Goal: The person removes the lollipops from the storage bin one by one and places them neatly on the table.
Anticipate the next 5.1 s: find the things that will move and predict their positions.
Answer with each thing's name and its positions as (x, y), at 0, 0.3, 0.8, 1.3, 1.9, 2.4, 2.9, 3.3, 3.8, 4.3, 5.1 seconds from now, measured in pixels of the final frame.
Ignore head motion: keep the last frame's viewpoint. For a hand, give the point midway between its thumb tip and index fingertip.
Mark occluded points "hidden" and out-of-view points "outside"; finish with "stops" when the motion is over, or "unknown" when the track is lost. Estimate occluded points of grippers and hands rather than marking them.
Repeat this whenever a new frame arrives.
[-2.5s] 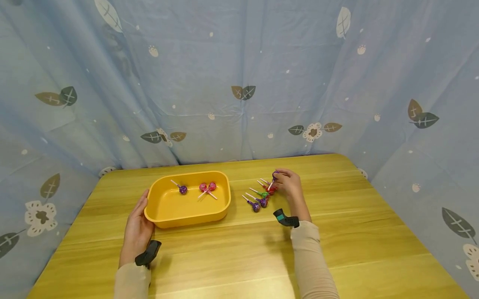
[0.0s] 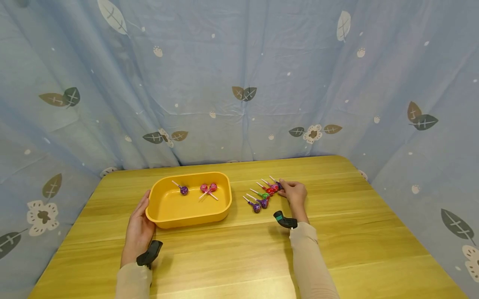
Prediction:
purple lollipop: (183, 190) (183, 190) (183, 190) (183, 190) (183, 190) (183, 190) (183, 190) (183, 190) (175, 194) (174, 200) (180, 200)
right hand: (280, 181) (284, 178) (274, 174) (239, 176) (205, 175) (190, 179) (186, 180) (178, 185) (175, 189) (171, 194) (176, 194)

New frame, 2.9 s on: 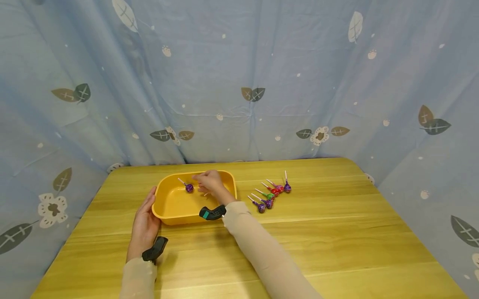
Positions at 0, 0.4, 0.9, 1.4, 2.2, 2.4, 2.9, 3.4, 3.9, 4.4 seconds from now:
purple lollipop: (189, 188) (189, 188) (181, 191) (180, 197) (185, 197) (190, 196) (198, 192) (205, 193) (216, 191) (226, 187)
right hand: (192, 178) (184, 182) (180, 187) (176, 191) (182, 192) (185, 190) (193, 187) (202, 188) (216, 186) (225, 182)

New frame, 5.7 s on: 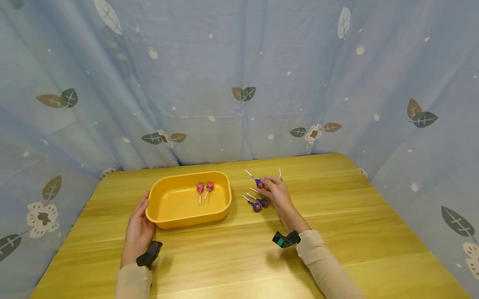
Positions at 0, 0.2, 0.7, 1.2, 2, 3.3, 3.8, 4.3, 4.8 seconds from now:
purple lollipop: (258, 183) (265, 182) (281, 180) (289, 181) (288, 184) stops
right hand: (258, 179) (266, 179) (282, 177) (289, 177) (287, 182) (288, 183) (290, 182) (280, 179) (243, 174)

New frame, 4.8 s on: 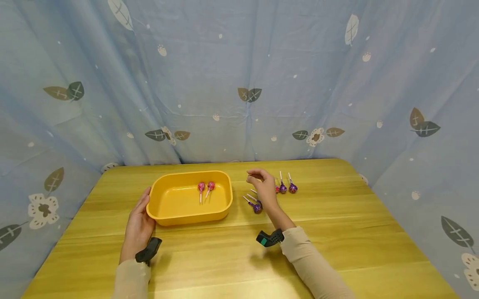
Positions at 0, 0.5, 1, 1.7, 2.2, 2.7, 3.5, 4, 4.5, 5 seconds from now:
pink lollipop: (201, 188) (201, 188) (201, 188) (199, 190) (194, 195) (193, 199) (210, 188) (220, 187) (227, 188) (235, 190)
right hand: (245, 175) (215, 171) (199, 173) (192, 186) (189, 195) (188, 196) (208, 184) (216, 184) (223, 184) (233, 186)

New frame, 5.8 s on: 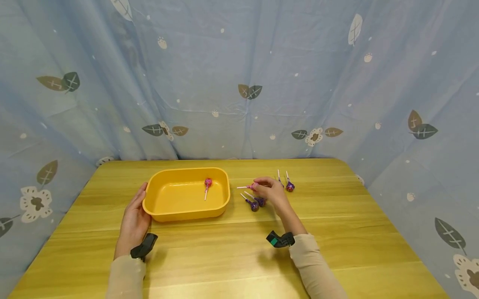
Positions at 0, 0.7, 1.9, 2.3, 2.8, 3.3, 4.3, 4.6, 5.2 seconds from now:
pink lollipop: (254, 186) (270, 181) (298, 181) (299, 184) (298, 187) stops
right hand: (252, 183) (270, 178) (299, 178) (299, 182) (298, 186) (297, 185) (300, 182) (293, 180) (261, 176)

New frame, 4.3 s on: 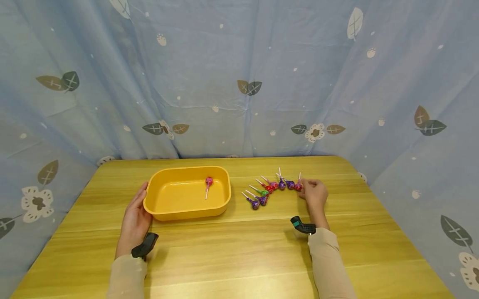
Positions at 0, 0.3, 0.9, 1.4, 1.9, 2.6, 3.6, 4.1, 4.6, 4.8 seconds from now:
pink lollipop: (209, 182) (209, 182) (209, 182) (209, 182) (209, 182) (209, 182) (204, 190) (201, 191) (203, 190) (207, 188)
right hand: (302, 180) (294, 178) (262, 175) (229, 172) (214, 172) (201, 179) (199, 189) (198, 186) (199, 184) (203, 182)

